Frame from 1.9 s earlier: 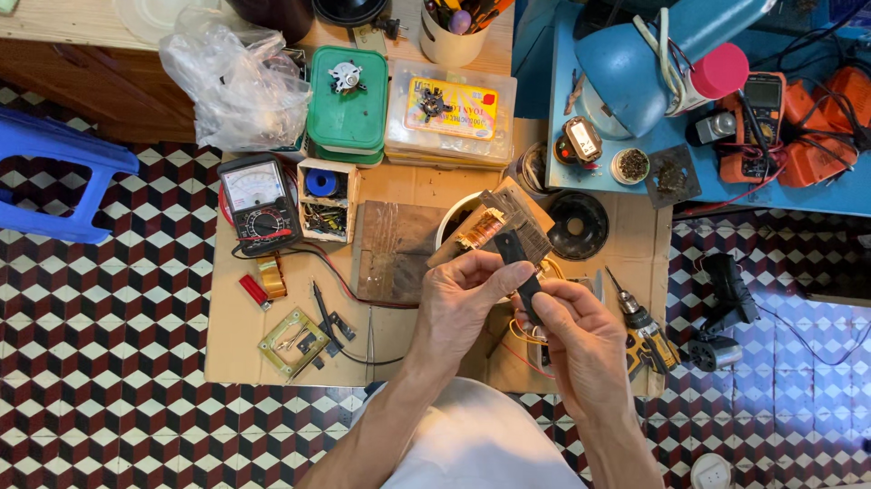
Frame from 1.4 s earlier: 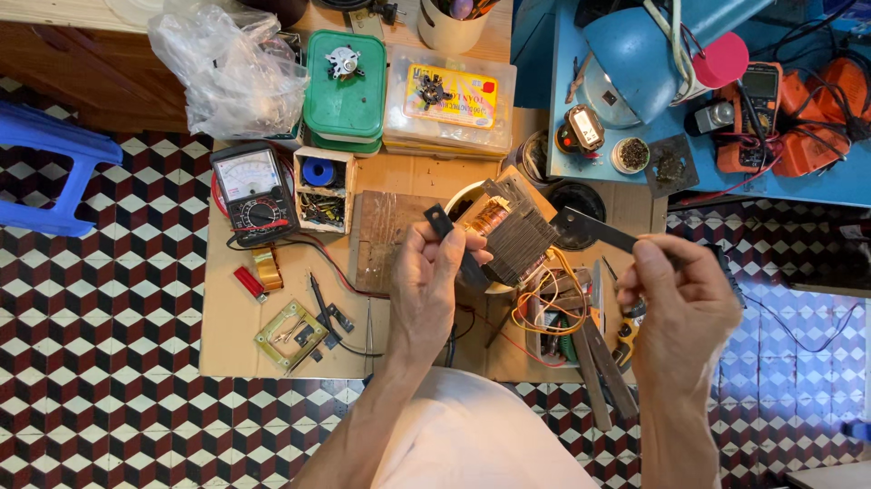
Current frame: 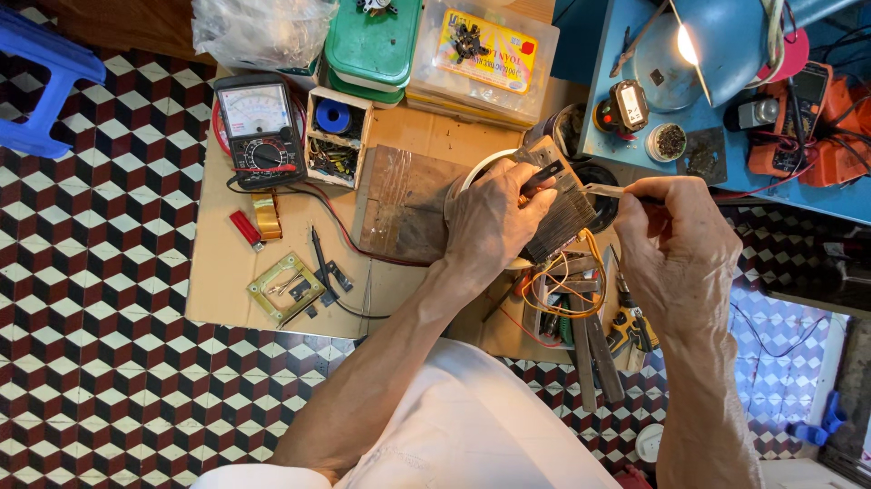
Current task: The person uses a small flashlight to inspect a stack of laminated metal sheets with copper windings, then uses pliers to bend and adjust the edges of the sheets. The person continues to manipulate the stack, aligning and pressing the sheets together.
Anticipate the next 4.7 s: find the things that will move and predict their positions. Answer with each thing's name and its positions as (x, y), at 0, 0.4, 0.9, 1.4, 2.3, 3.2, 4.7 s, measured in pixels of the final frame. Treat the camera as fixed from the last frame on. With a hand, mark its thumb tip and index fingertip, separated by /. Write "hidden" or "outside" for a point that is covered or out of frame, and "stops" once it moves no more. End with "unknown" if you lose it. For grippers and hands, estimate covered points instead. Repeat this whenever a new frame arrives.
thin dark metal lamination strip: (615, 192) (613, 187) (613, 184) (606, 182) (600, 187) (594, 185) (578, 195)
left hand: (552, 195)/(543, 182) (555, 195)/(542, 183) (562, 270)/(529, 190) (558, 252)/(527, 188) stops
right hand: (628, 197)/(637, 192) (626, 192)/(632, 191) (628, 191)/(636, 188) (627, 187)/(635, 188) (613, 192)/(622, 189) (607, 191)/(618, 187) (582, 210)/(591, 203)

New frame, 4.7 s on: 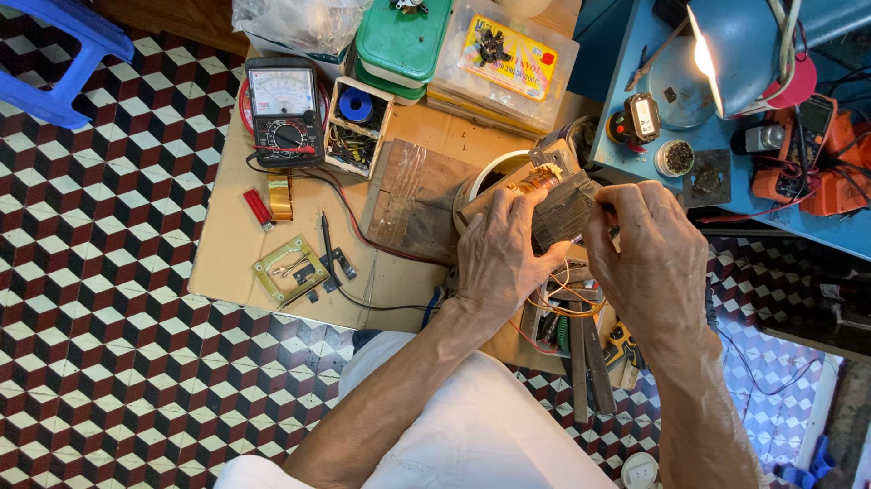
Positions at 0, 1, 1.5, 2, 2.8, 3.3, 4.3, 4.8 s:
thin dark metal lamination strip: hidden hidden hidden hidden (620, 265) (636, 198) (625, 195) (614, 193)
left hand: (567, 250)/(542, 187) (564, 250)/(538, 191) (561, 249)/(539, 189) (561, 249)/(539, 195) (597, 278)/(614, 212) (569, 260)/(548, 184) (564, 259)/(543, 190) (561, 259)/(542, 189)
right hand: (594, 210)/(604, 203) (627, 170)/(616, 148) (587, 183)/(571, 181) (585, 183)/(569, 176) (608, 280)/(614, 255) (645, 206)/(664, 194) (612, 201)/(638, 186) (601, 199)/(624, 184)

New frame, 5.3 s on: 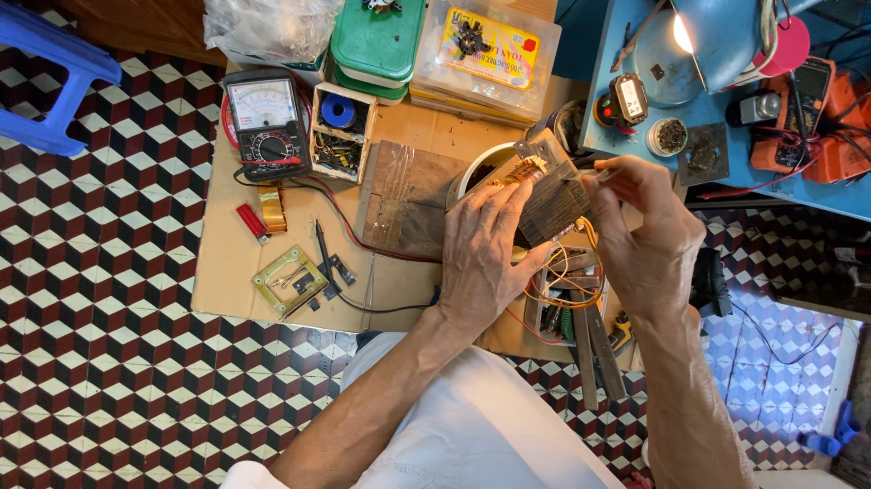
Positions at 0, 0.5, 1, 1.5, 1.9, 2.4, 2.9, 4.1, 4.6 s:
laminated transformer with copper windings: (543, 192) (544, 191) (544, 192) (539, 191) (549, 195) (549, 200) (525, 201) (563, 196) (550, 195)
thin dark metal lamination strip: hidden hidden hidden hidden hidden hidden hidden (676, 197) (647, 197)
left hand: (551, 251)/(524, 181) (553, 250)/(524, 182) (550, 251)/(525, 182) (548, 249)/(527, 181) (555, 251)/(541, 186) (540, 145)/(526, 137) (527, 151)/(520, 150) (574, 183)/(579, 148) (567, 198)/(596, 152)
right hand: (591, 180)/(613, 165) (594, 170)/(614, 158) (615, 163)/(606, 139) (571, 171)/(573, 149) (570, 174)/(565, 154) (607, 201)/(599, 201) (628, 230)/(613, 227) (673, 183)/(696, 166) (619, 203)/(658, 171)

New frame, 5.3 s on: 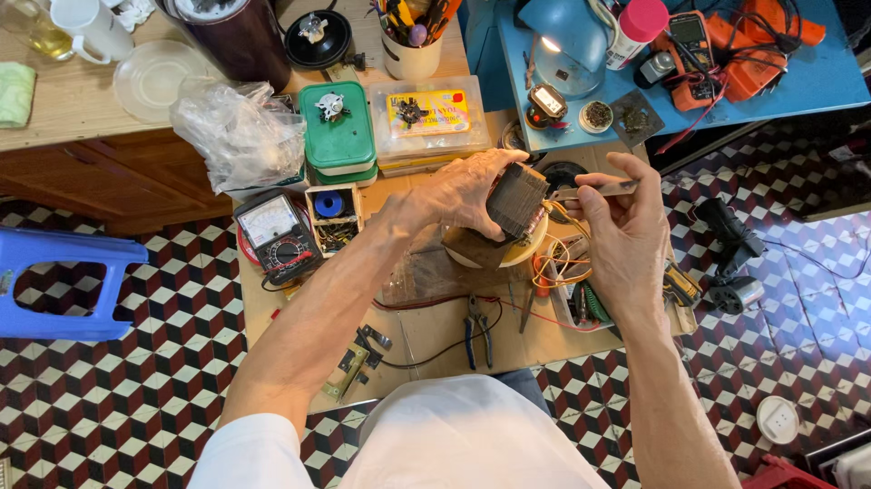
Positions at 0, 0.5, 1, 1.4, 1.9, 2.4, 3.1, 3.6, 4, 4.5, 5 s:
laminated transformer with copper windings: (512, 202) (511, 205) (499, 206) (496, 202) (495, 200) (493, 201) (491, 202) (499, 202) (501, 207) stops
thin dark metal lamination strip: (593, 190) (576, 177) (541, 170) (537, 173) (533, 170) (527, 173) (518, 163) (522, 163) hidden hidden hidden
left hand: (500, 240)/(527, 155) (505, 244)/(523, 161) (517, 232)/(496, 200) (512, 234)/(499, 206) (511, 234)/(497, 205) (510, 236)/(497, 207) (510, 237)/(496, 207) (508, 232)/(495, 205) (508, 235)/(495, 208) (506, 241)/(493, 214) (505, 248)/(492, 218)
right hand: (585, 193)/(608, 160) (564, 180)/(586, 142) (526, 174)/(545, 138) (521, 178)/(539, 145) (517, 175)/(531, 142) (511, 178)/(524, 145) (507, 173)/(518, 144) (529, 139)/(524, 123) (510, 170)/(507, 148) (505, 176)/(503, 169) (503, 186)/(489, 187)

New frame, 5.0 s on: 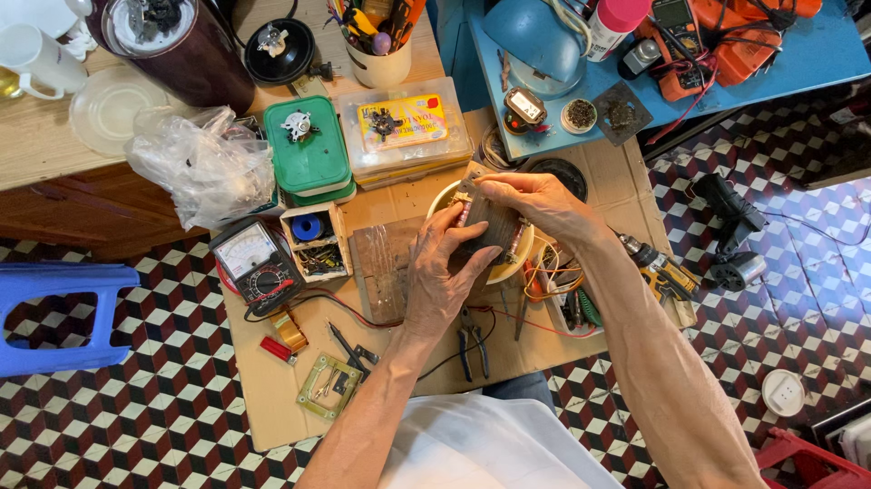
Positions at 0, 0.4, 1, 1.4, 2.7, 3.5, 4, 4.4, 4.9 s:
laminated transformer with copper windings: (487, 216) (496, 211) (503, 206) (503, 201) (502, 208) (496, 226) (488, 230) (484, 224) (485, 220)
thin dark metal lamination strip: hidden hidden hidden hidden hidden hidden (543, 161) (536, 189) (509, 190)
left hand: (497, 256)/(481, 226) (504, 251)/(488, 222) (533, 226)/(486, 171) (518, 203)/(484, 171) (502, 195)/(491, 185) (497, 201)/(496, 199) (473, 189)/(487, 199) (474, 177)/(489, 186) (476, 172)/(483, 166)
right hand: (490, 188)/(476, 187) (497, 183)/(480, 187) (527, 198)/(524, 185) (517, 210)/(511, 175) (518, 205)/(511, 179) (520, 209)/(521, 203) (561, 176)/(557, 163) (553, 184)/(558, 178) (519, 193)/(523, 181)

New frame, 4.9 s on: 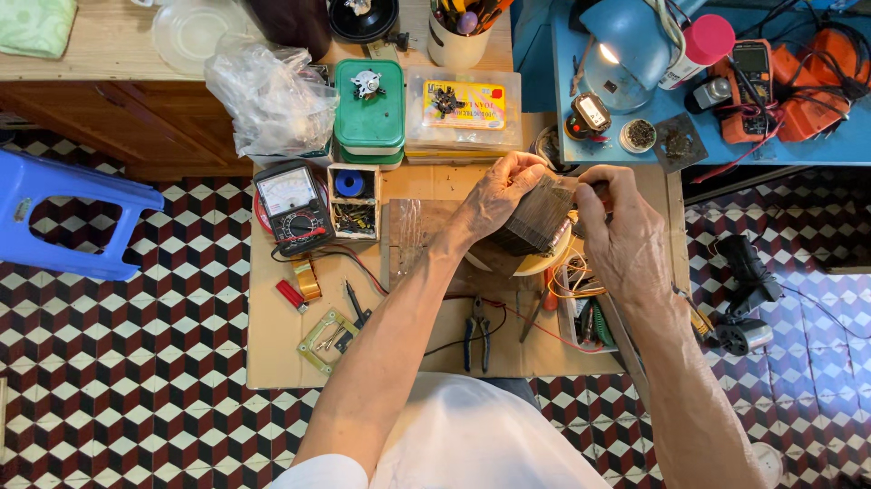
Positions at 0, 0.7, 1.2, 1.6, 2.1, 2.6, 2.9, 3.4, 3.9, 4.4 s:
laminated transformer with copper windings: (533, 216) (538, 212) (541, 207) (539, 208) (539, 209) (536, 205) (542, 208) (553, 215) stops
thin dark metal lamination strip: (572, 185) (571, 184) (574, 180) (570, 180) (563, 164) (581, 164) (591, 164) hidden hidden hidden
left hand: (537, 168)/(543, 165) (542, 167)/(545, 167) (546, 162)/(548, 167) (545, 163)/(547, 167) (544, 164)/(552, 169) (542, 161)/(554, 168) (549, 164)/(552, 176) (582, 186)/(564, 190) (575, 188)/(559, 198) (565, 192)/(553, 198)
right hand: (581, 188)/(587, 180) (577, 187)/(587, 177) (581, 187)/(590, 176) (577, 190)/(585, 178) (574, 155)/(585, 150) (557, 171)/(562, 154) (615, 160)/(611, 147) (572, 202)/(580, 190) (568, 206)/(579, 192) (579, 197)/(583, 192)

